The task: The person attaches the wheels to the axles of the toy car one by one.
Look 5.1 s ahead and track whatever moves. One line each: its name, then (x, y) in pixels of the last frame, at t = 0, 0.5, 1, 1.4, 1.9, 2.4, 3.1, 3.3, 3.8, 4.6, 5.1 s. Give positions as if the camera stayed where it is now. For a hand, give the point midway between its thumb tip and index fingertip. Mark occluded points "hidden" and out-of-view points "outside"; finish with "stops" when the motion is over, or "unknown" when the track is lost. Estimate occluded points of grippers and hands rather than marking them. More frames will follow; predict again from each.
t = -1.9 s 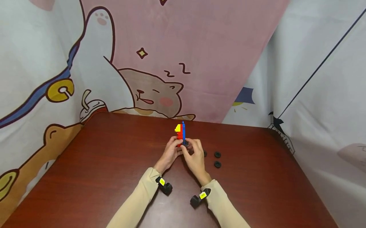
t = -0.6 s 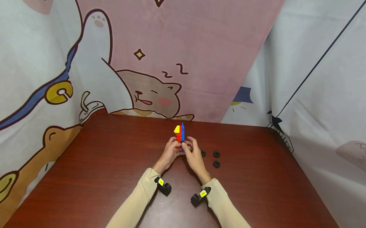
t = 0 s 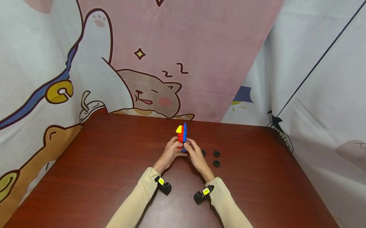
red, yellow and blue toy brick car: (182, 137) (181, 138) (182, 137) (182, 137) (182, 137) (181, 138) (183, 141) (183, 142) (185, 143) (185, 146) (183, 146)
small black toy wheel: hidden hidden hidden hidden hidden (184, 146) (185, 149) (186, 149) (187, 151) (187, 154) (185, 154)

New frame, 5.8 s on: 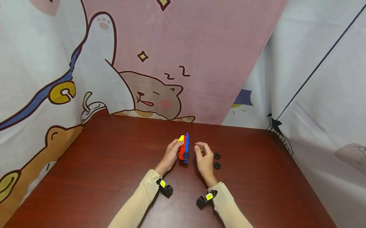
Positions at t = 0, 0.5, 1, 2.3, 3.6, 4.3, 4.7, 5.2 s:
red, yellow and blue toy brick car: (184, 148) (185, 148) (185, 148) (185, 149) (187, 149) (187, 152) (186, 154) (187, 156)
small black toy wheel: (186, 156) (187, 155) (187, 155) (188, 156) (189, 157) (189, 160) (189, 162) (190, 165)
small black toy wheel: (217, 166) (217, 166) (218, 164) (215, 155) (196, 143) (193, 144) (192, 145) (191, 146)
right hand: (200, 145) (224, 153) (222, 163) (218, 155) (199, 143) stops

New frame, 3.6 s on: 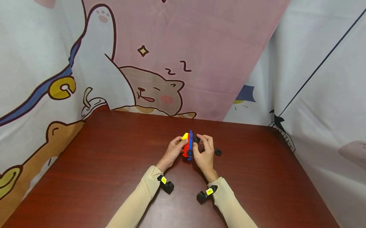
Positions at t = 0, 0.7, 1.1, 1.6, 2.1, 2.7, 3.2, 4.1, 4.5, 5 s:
red, yellow and blue toy brick car: (188, 146) (188, 149) (187, 151) (188, 153) (188, 153) (188, 154) (187, 153) (188, 151) (187, 146) (189, 144)
small black toy wheel: (190, 153) (190, 157) (190, 159) (191, 161) (190, 161) (190, 161) (191, 161) (189, 158) (189, 153) (191, 152)
small black toy wheel: (197, 140) (194, 140) (193, 142) (192, 143) (191, 143) (190, 143) (191, 143) (190, 142) (190, 137) (195, 136)

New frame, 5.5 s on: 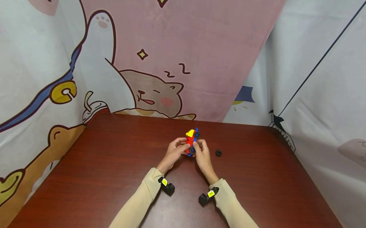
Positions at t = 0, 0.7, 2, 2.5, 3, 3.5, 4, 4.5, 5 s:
red, yellow and blue toy brick car: (191, 142) (192, 142) (191, 139) (188, 138) (189, 138) (191, 137) (188, 138) stops
small black toy wheel: (197, 135) (199, 136) hidden hidden hidden hidden hidden (182, 130) (182, 130)
right hand: (198, 143) (196, 145) (197, 141) (194, 144) (193, 145) (194, 145) (193, 144) (207, 148) (205, 148)

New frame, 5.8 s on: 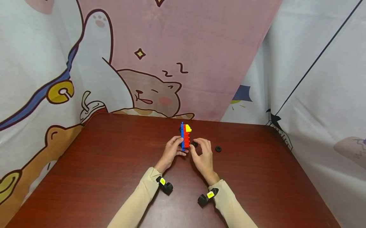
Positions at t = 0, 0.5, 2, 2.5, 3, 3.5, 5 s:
small black toy wheel: (194, 144) (187, 145) stops
right hand: (196, 143) (188, 144) (191, 142) stops

